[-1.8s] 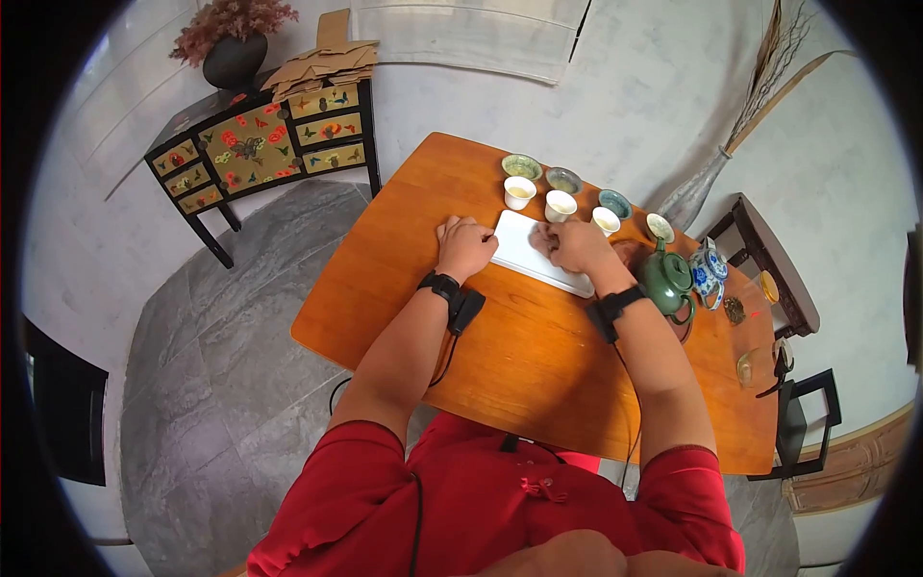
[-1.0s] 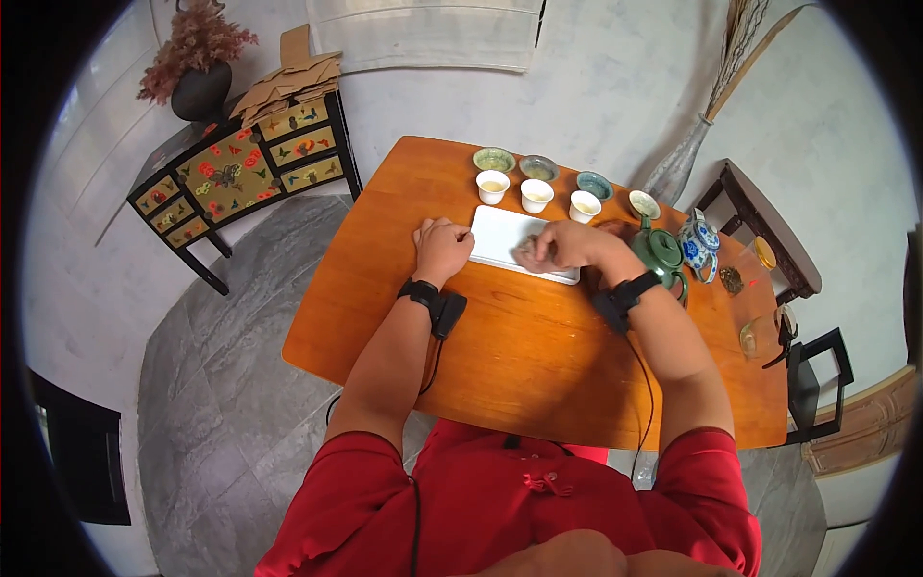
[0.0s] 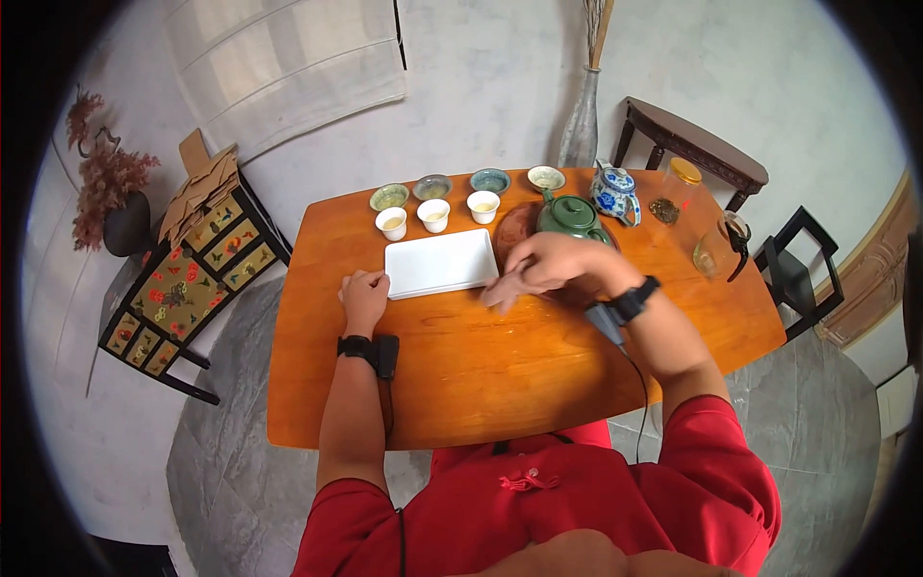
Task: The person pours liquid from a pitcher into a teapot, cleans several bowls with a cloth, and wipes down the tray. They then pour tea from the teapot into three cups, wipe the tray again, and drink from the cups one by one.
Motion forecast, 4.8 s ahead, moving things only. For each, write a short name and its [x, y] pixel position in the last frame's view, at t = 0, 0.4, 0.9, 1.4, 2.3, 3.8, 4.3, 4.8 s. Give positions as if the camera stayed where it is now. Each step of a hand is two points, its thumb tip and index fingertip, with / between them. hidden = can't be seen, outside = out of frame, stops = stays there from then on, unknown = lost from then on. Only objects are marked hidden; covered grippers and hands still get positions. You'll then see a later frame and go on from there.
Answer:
pinkish-brown wiping cloth: [505, 288] [654, 224] [474, 260] [462, 249] [462, 238] [626, 235] [642, 245] [642, 245]
right hand: [528, 275]/[518, 279] [661, 223]/[654, 222] [481, 257]/[485, 252] [471, 253]/[478, 251] [476, 242]/[478, 245] [633, 241]/[628, 240] [582, 274]/[577, 273] [603, 260]/[596, 260]

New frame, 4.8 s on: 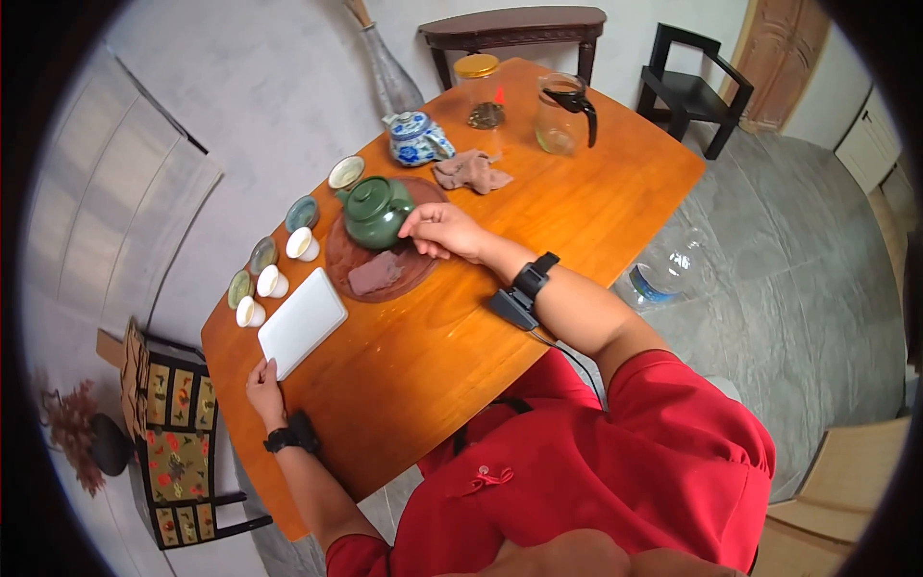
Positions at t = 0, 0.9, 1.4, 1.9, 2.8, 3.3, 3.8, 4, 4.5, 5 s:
small white teacup: [303, 245] [303, 245] [303, 245] [303, 245] [303, 245] [303, 245] [303, 245] [303, 245] [303, 245] [284, 249]
left hand: [271, 362]/[268, 359] [244, 318]/[251, 314] [255, 543]/[250, 534] [209, 539]/[204, 532] [207, 552]/[206, 548] [186, 556]/[188, 553] [173, 520]/[177, 520] [156, 403]/[161, 384] [232, 381]/[240, 380] [239, 371]/[247, 372]
right hand: [410, 230]/[404, 235] [410, 232]/[404, 236] [409, 234]/[402, 238] [410, 230]/[403, 237] [411, 232]/[403, 237] [412, 231]/[405, 237] [410, 231]/[404, 237] [408, 232]/[402, 237] [294, 261]/[296, 219] [280, 265]/[275, 232]

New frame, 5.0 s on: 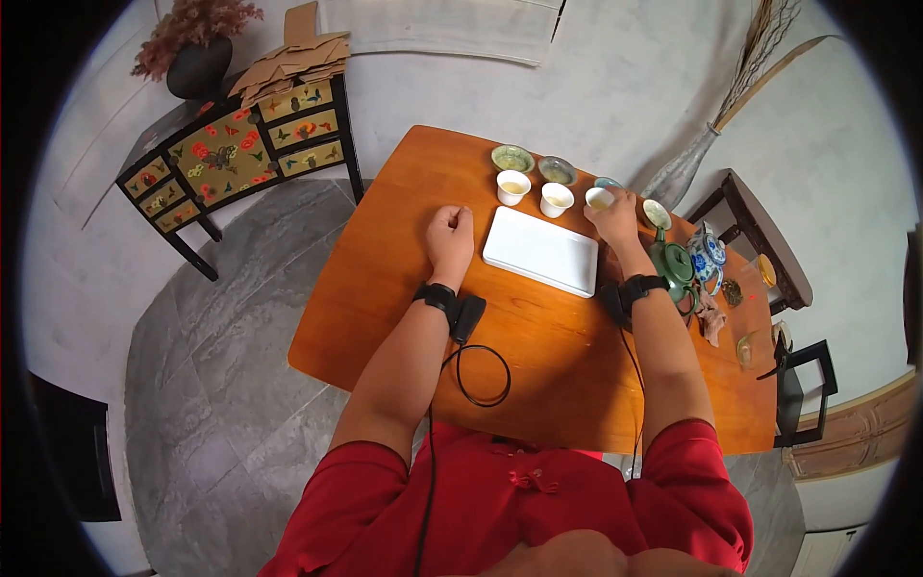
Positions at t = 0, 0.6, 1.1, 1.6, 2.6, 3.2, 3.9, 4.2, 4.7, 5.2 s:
small white teacup: [598, 202] [572, 183] [530, 171] [565, 195] [557, 244] stops
small white teacup: [555, 199] [555, 199] [555, 199] [555, 199] [555, 198] [573, 199] [574, 208] [568, 199] [560, 201] [559, 205]
right hand: [590, 207]/[609, 187] [573, 198]/[582, 166] [533, 182]/[535, 153] [551, 203]/[565, 179] [553, 200]/[576, 177] [565, 213]/[577, 179] [568, 224]/[576, 186] [562, 207]/[574, 186] [554, 200]/[573, 179] [506, 195]/[516, 163]

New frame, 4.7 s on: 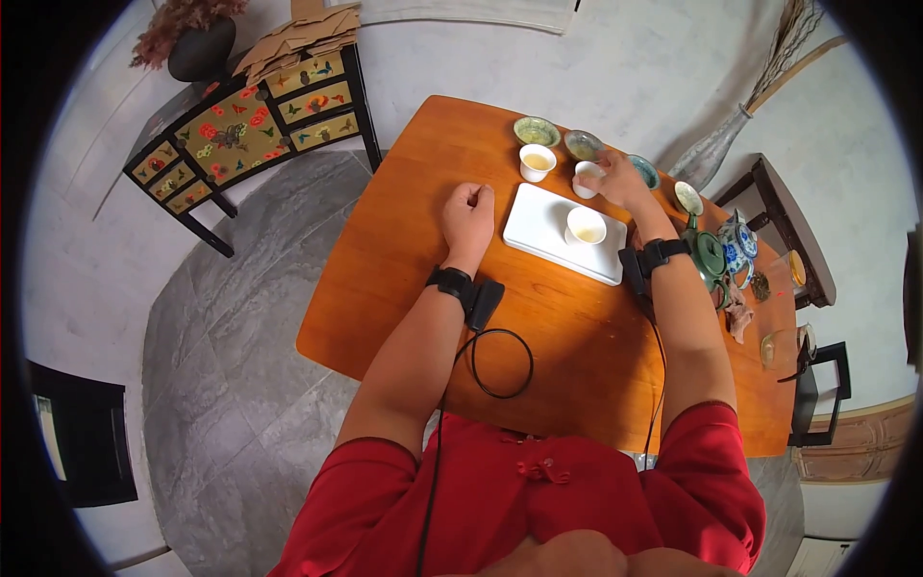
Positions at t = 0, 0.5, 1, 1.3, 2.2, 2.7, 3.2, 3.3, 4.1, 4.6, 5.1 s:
small white teacup: [584, 228] [584, 228] [584, 228] [584, 228] [584, 228] [584, 228] [584, 228] [584, 228] [584, 228] [628, 271] [720, 500]
small white teacup: [537, 163] [532, 159] [536, 162] [554, 161] [586, 179] [554, 166] stops
right hand: [581, 178]/[601, 156] [529, 171]/[540, 136] [534, 175]/[546, 144] [554, 179]/[562, 145] [589, 200]/[590, 158] [554, 177]/[562, 153] [550, 184]/[562, 156] [551, 187]/[565, 156] [582, 219]/[595, 199] [623, 306]/[641, 262] [707, 504]/[736, 486]

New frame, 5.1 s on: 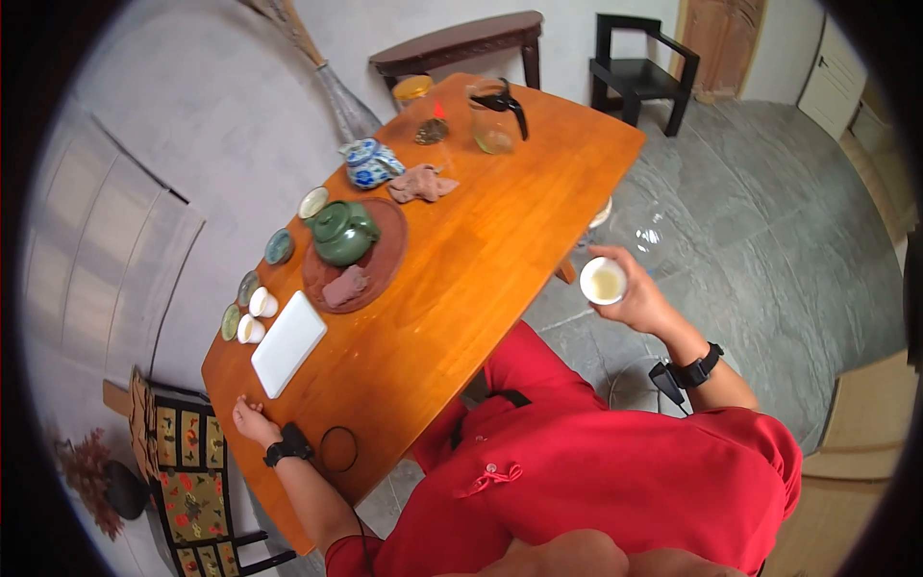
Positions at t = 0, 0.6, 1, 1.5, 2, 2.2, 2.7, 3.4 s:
small white teacup: [603, 281] [609, 299] [611, 290] [615, 276] [619, 257] [518, 280] [284, 322] [277, 286]
left hand: [239, 397]/[245, 394] [240, 396]/[246, 394] [239, 397]/[245, 395] [240, 393]/[247, 393] [241, 397]/[245, 394] [241, 395]/[246, 393] [251, 382]/[253, 382] [262, 381]/[258, 377]
right hand: [592, 305]/[590, 256] [598, 309]/[611, 282] [588, 209]/[599, 186] [599, 195]/[614, 181] [609, 282]/[606, 240] [520, 316]/[489, 267] [288, 338]/[272, 308] [280, 301]/[270, 270]

